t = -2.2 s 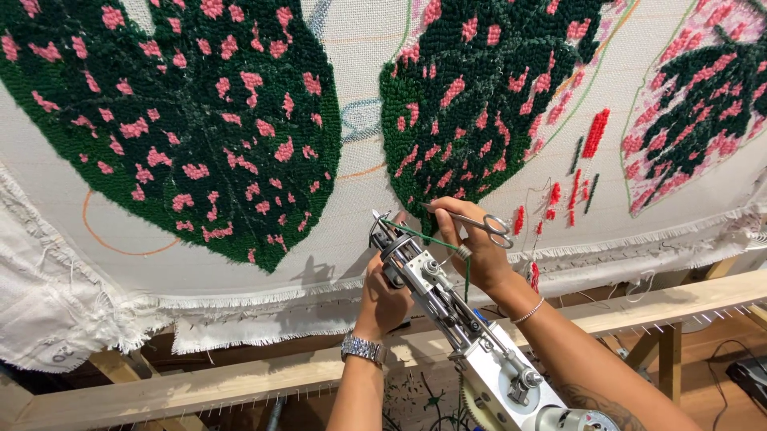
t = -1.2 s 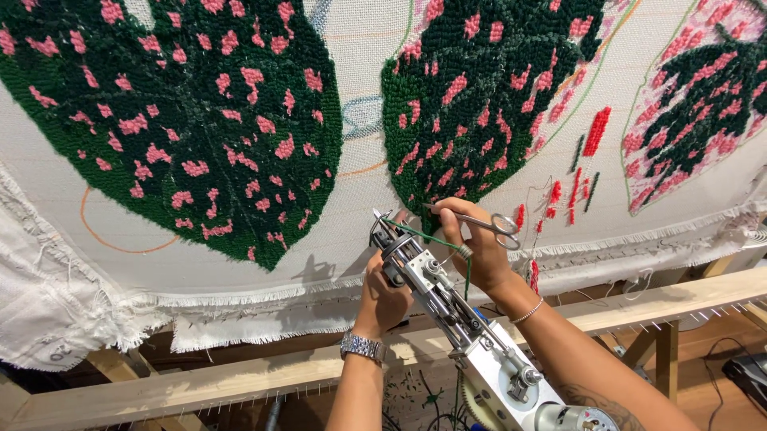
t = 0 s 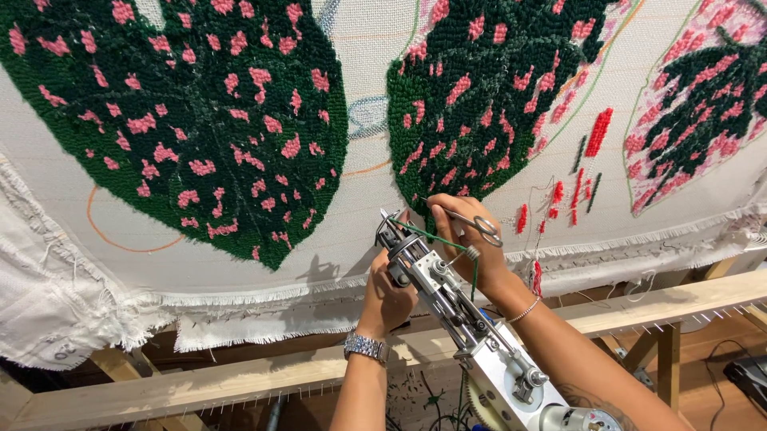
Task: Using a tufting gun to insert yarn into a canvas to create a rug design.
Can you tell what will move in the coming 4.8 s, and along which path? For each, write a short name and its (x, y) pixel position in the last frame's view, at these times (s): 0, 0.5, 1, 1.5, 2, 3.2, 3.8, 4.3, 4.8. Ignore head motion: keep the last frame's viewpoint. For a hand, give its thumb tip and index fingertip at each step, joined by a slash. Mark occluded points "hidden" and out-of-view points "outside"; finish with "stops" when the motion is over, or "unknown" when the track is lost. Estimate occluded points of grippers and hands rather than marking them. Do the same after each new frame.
small metal scissors: (465, 220) (479, 221) (485, 224) (464, 223) (473, 225) (478, 226) (478, 227) (482, 228) (466, 226)
left hand: (407, 266)/(414, 233) (411, 266)/(410, 219) (407, 261)/(407, 221) (413, 266)/(403, 214) (412, 265)/(407, 220) (410, 266)/(413, 227) (409, 267)/(408, 221) (410, 265)/(411, 223) (418, 263)/(418, 226)

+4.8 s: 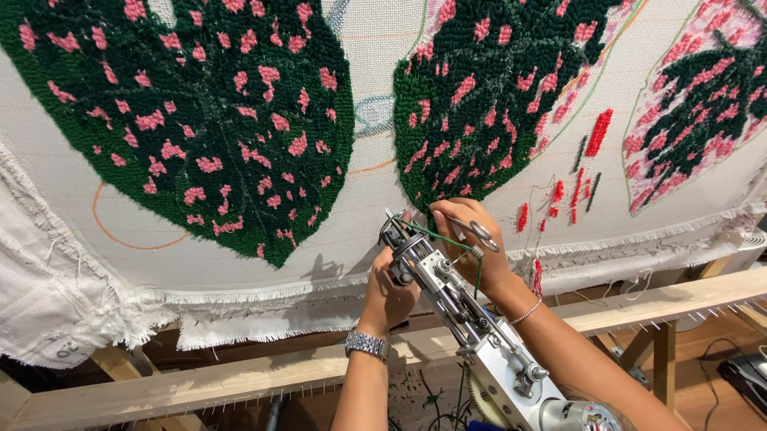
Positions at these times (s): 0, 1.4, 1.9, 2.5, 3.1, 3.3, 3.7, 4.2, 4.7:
small metal scissors: (465, 225) (478, 226) (476, 225) (486, 225) (476, 222) (486, 223) (483, 222) (471, 221) (480, 221)
left hand: (418, 262)/(417, 225) (413, 267)/(419, 236) (414, 267)/(410, 222) (419, 265)/(422, 245) (422, 265)/(426, 246) (420, 268)/(415, 224) (423, 266)/(415, 220) (425, 264)/(424, 243) (424, 269)/(419, 230)
right hand: (437, 214)/(436, 207) (443, 215)/(441, 207) (442, 213)/(441, 206) (451, 214)/(447, 206) (444, 208)/(442, 200) (452, 211)/(448, 202) (450, 210)/(447, 202) (441, 206)/(440, 200) (450, 210)/(446, 201)

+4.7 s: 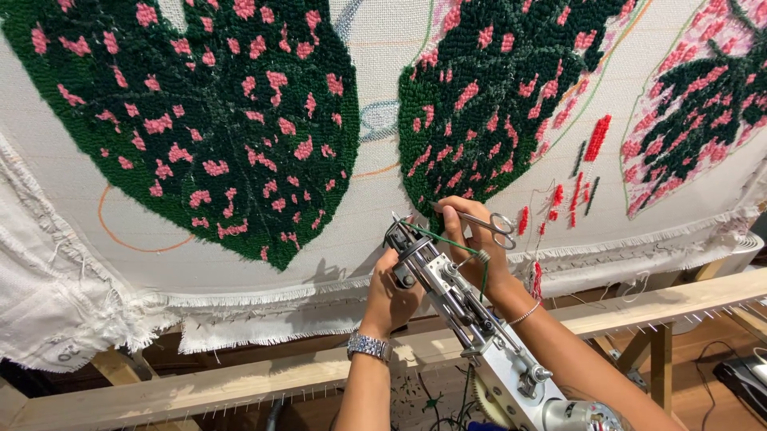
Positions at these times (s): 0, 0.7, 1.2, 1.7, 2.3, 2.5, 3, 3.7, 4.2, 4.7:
silver and blue tufting gun: (506, 357) (541, 312) (560, 259) (555, 229) (597, 236) stops
small metal scissors: (479, 223) (500, 302) (510, 339) stops
left hand: (423, 270)/(418, 231) (416, 256)/(413, 258) (431, 257)/(438, 249) (425, 252)/(432, 241) (492, 281)/(484, 250) (488, 275)/(491, 261) (485, 268)/(494, 261) (492, 281)/(489, 278) (478, 292)/(472, 294) (479, 297)/(474, 300)
right hand: (449, 211)/(445, 203) (518, 321)/(510, 307) (520, 343)/(512, 323) (703, 305)/(605, 278) (727, 279)/(634, 267) (724, 281)/(631, 266) (719, 279)/(621, 279) (726, 276)/(623, 283) (724, 281)/(622, 282) (704, 290)/(620, 289)

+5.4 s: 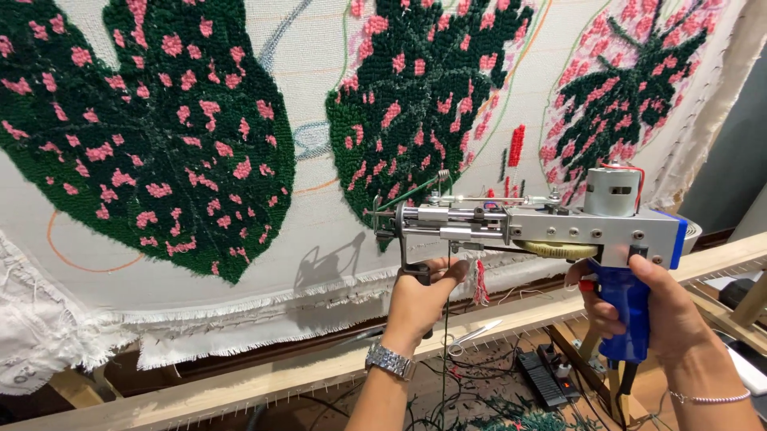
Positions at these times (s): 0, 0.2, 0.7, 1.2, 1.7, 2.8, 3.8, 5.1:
silver and blue tufting gun: (549, 230) (572, 225) (616, 237) (628, 224) (623, 223) (617, 216) (594, 209) (601, 204)
left hand: (464, 267)/(459, 270) (483, 263)/(477, 265) (528, 259)/(514, 261) (531, 247)/(520, 237) (522, 251)/(515, 243) (516, 251)/(516, 242) (490, 228)/(492, 232) (499, 224)/(496, 206)
right hand: (637, 260)/(582, 276) (675, 255)/(597, 277) (695, 281)/(646, 287) (701, 277)/(655, 281) (697, 281)/(655, 281) (688, 274)/(654, 274) (643, 268)/(632, 276) (657, 264)/(652, 272)

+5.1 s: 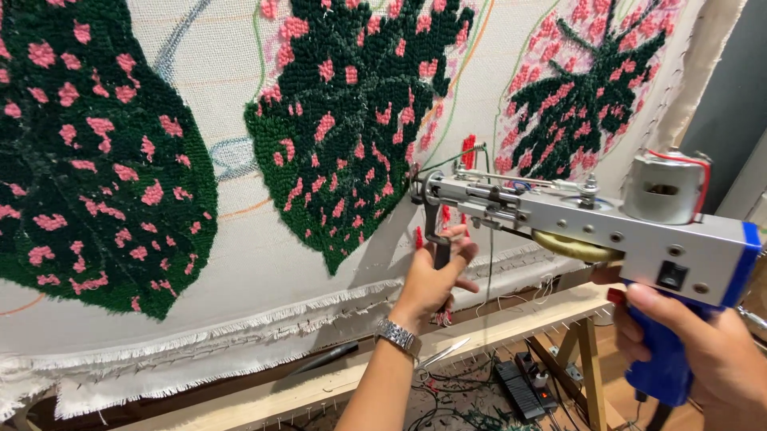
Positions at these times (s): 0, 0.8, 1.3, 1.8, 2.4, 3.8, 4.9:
silver and blue tufting gun: (575, 223) (609, 229) (590, 230) (575, 226) (540, 224) (611, 220) (623, 217)
left hand: (469, 248)/(467, 227) (488, 281)/(501, 283) (486, 284)/(497, 285) (484, 275)/(491, 276) (469, 246)/(461, 248) (493, 253)/(506, 250) (419, 200)/(408, 199)
right hand: (638, 288)/(634, 295) (688, 299)/(650, 295) (664, 297)/(652, 301) (645, 290)/(636, 298) (579, 286)/(576, 293) (690, 296)/(644, 284) (706, 293)/(656, 295)

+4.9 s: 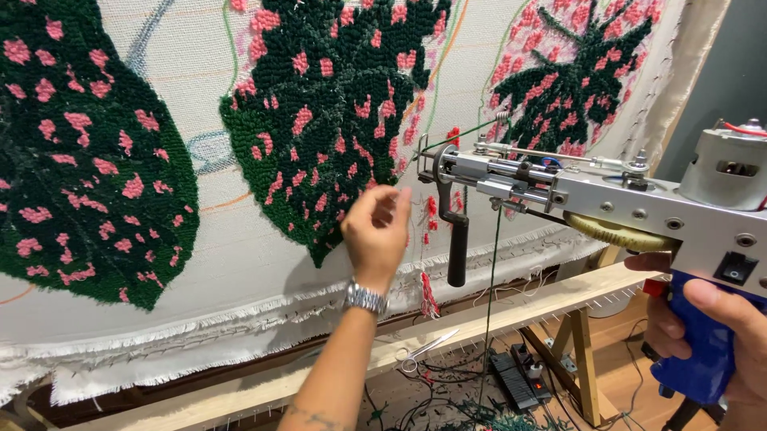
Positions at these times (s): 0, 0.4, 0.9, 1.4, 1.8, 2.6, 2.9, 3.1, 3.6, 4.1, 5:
silver and blue tufting gun: (611, 210) (546, 230) (474, 248) (483, 266) (478, 282) (477, 285) stops
small metal scissors: (425, 348) (425, 348) (425, 348) (431, 351) (436, 311) (450, 184) (439, 180) (435, 179) (439, 177) (448, 178) (444, 174)
left hand: (406, 193)/(395, 192) (438, 253)/(453, 243) (365, 248)/(380, 249) (383, 249)/(382, 257) (369, 255)/(359, 249) (370, 260)/(371, 248) (368, 260)/(369, 239) (365, 256)/(369, 242) (370, 249)/(369, 246) (369, 250)/(370, 254) (373, 258)/(367, 235)
right hand: (692, 285)/(644, 287) (642, 293)/(615, 279) (449, 350)/(437, 319) (442, 362)/(437, 350) (540, 251)/(540, 243) (438, 188)/(433, 180) (426, 182)/(427, 174) (421, 181)/(423, 172) (426, 178)/(426, 172) (436, 182)/(432, 175) (434, 176)/(430, 171)

